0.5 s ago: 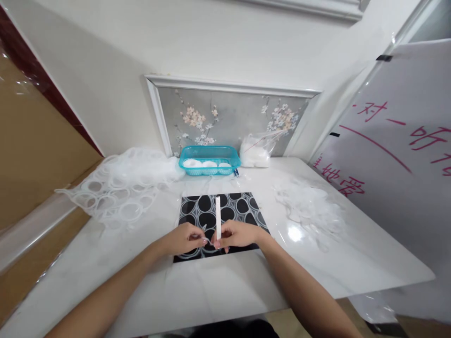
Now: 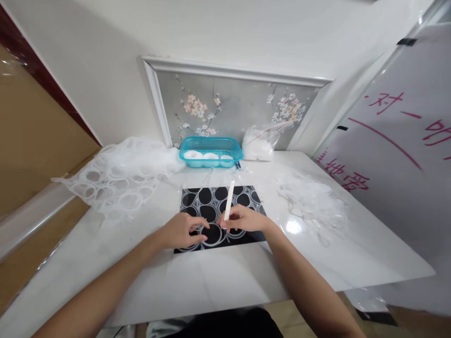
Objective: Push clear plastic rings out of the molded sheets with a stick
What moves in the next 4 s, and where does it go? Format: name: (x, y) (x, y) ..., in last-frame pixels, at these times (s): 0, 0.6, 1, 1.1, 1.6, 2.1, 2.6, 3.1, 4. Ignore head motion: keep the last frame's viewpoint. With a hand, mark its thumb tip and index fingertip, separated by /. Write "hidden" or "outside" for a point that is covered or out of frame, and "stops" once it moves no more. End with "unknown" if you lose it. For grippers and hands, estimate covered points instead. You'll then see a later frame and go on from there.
white stick tool: (229, 203) (228, 212) (238, 219) (238, 220) (240, 219) (240, 220) (243, 232) (245, 262) (250, 175)
bunch of clear plastic rings: (206, 235) (206, 240) (204, 245) (204, 244) (203, 242) (202, 240) (202, 240) (203, 243) (221, 194)
left hand: (207, 238)/(208, 232) (208, 247)/(205, 253) (204, 257)/(214, 250) (205, 258)/(214, 249) (208, 258)/(214, 247) (209, 259)/(213, 244) (210, 259)/(215, 244) (212, 264)/(216, 249) (195, 209)/(201, 204)
right hand: (219, 228)/(220, 230) (215, 235)/(215, 238) (218, 236)/(219, 239) (218, 238)/(218, 240) (219, 236)/(219, 239) (220, 236)/(219, 239) (221, 240)/(216, 243) (220, 248)/(213, 249) (232, 183)/(232, 188)

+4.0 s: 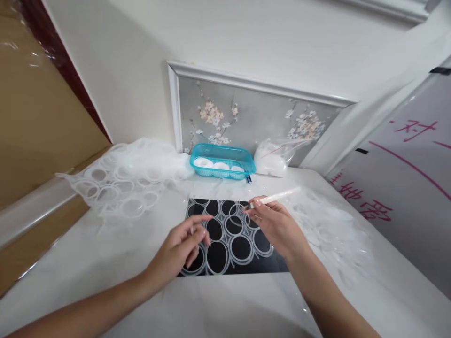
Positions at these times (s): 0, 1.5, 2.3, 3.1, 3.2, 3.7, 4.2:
white stick tool: (276, 196) (261, 238) (282, 253) (334, 203) (294, 216) (276, 223) (307, 243)
bunch of clear plastic rings: (240, 214) (228, 235) (227, 244) (227, 242) (228, 244) hidden hidden
left hand: (208, 227)/(212, 220) (232, 252)/(230, 244) (235, 267)/(242, 261) (236, 265)/(243, 262) (237, 263)/(244, 260) (251, 235)/(250, 225) (254, 238)/(256, 231)
right hand: (253, 202)/(252, 207) (239, 236)/(233, 238) (250, 257)/(246, 261) (285, 199)/(276, 200) (272, 208)/(267, 211) (256, 223)/(251, 225) (283, 228)/(278, 231)

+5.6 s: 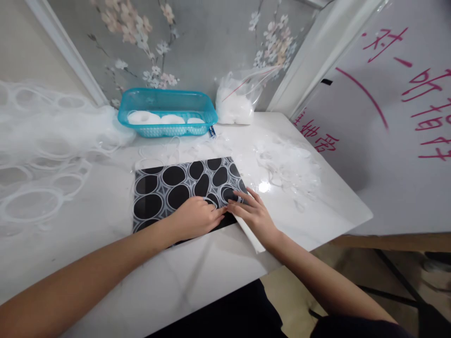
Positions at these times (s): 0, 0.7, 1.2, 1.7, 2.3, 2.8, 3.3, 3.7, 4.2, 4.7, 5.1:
white stick tool: (248, 232) (243, 171) (245, 168) (256, 166) (261, 164) (260, 166) (259, 166) (249, 183) (283, 170) (276, 186) (276, 187)
left hand: (223, 217)/(225, 209) (223, 193)/(228, 190) (230, 169)/(234, 159) (233, 187)/(235, 185) (230, 189)/(234, 180) (228, 188)/(232, 181) (229, 188)/(233, 182) (231, 189)/(234, 181) (231, 188)/(237, 184) (237, 199)/(242, 197) (237, 200)/(243, 197)
right hand: (234, 212)/(224, 213) (237, 173)/(235, 180) (240, 169)/(237, 177) (240, 170)/(237, 176) (261, 153)/(253, 154) (239, 168)/(234, 172) (240, 169)/(237, 173) (238, 178)/(232, 179) (262, 165)/(256, 169) (252, 185)/(247, 189) (253, 185)/(248, 189)

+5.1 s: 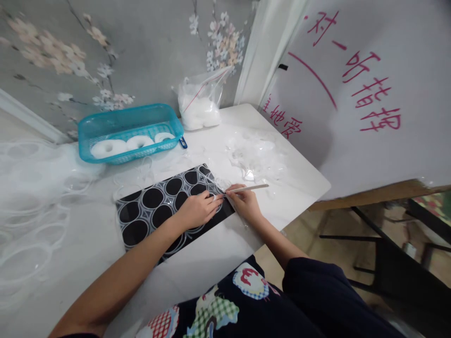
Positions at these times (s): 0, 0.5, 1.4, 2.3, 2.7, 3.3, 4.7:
white stick tool: (247, 189) (230, 206) (310, 159) (232, 193) (232, 195) (262, 194) (132, 153)
bunch of clear plastic rings: hidden hidden (210, 194) (204, 174) (176, 147) hidden (112, 198)
left hand: (217, 207)/(222, 201) (217, 206)/(222, 201) (209, 200)/(214, 196) (212, 155)/(213, 157) (181, 132)/(185, 130) unknown
right hand: (227, 191)/(224, 195) (229, 197)/(220, 196) (275, 154)/(271, 156) (216, 199)/(213, 202) (216, 200)/(212, 204) (239, 193)/(237, 194) (139, 142)/(141, 153)

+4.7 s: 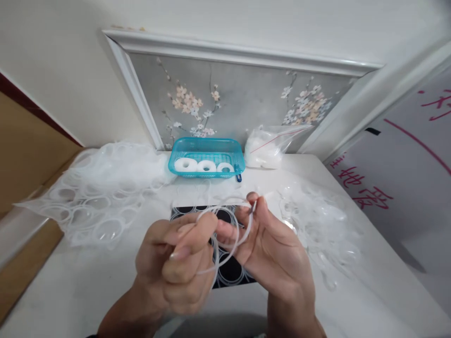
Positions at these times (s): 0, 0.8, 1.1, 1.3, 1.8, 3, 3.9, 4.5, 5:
white stick tool: (254, 207) (264, 213) (292, 196) (275, 198) (263, 185) (191, 252) stops
bunch of clear plastic rings: (224, 235) (231, 225) (224, 214) (213, 220) (186, 202) (186, 208) (220, 204) (224, 202) (226, 201)
right hand: (260, 198)/(251, 203) (267, 203)/(262, 209) (270, 196)/(267, 199) (252, 209)/(246, 211) (233, 210)/(230, 214) (215, 233)/(207, 248) (221, 216)/(215, 181) (241, 222)/(217, 184) (250, 189)/(216, 183)

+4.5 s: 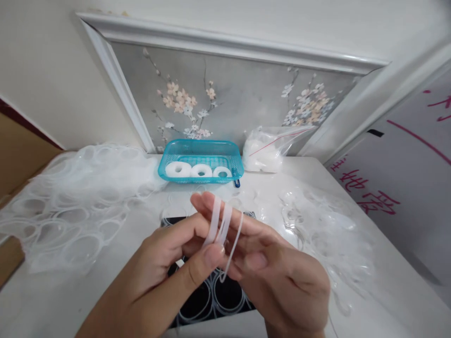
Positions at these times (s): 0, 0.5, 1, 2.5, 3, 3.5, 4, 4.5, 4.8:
bunch of clear plastic rings: (221, 225) (223, 224) (228, 225) (265, 275) (265, 273) (234, 216) (249, 214) (258, 219) (258, 244)
left hand: (217, 245)/(226, 262) (223, 239)/(229, 258) (227, 240)/(238, 256) unknown
right hand: (247, 261)/(211, 203) (257, 209)/(210, 199) (226, 255)/(205, 208) unknown

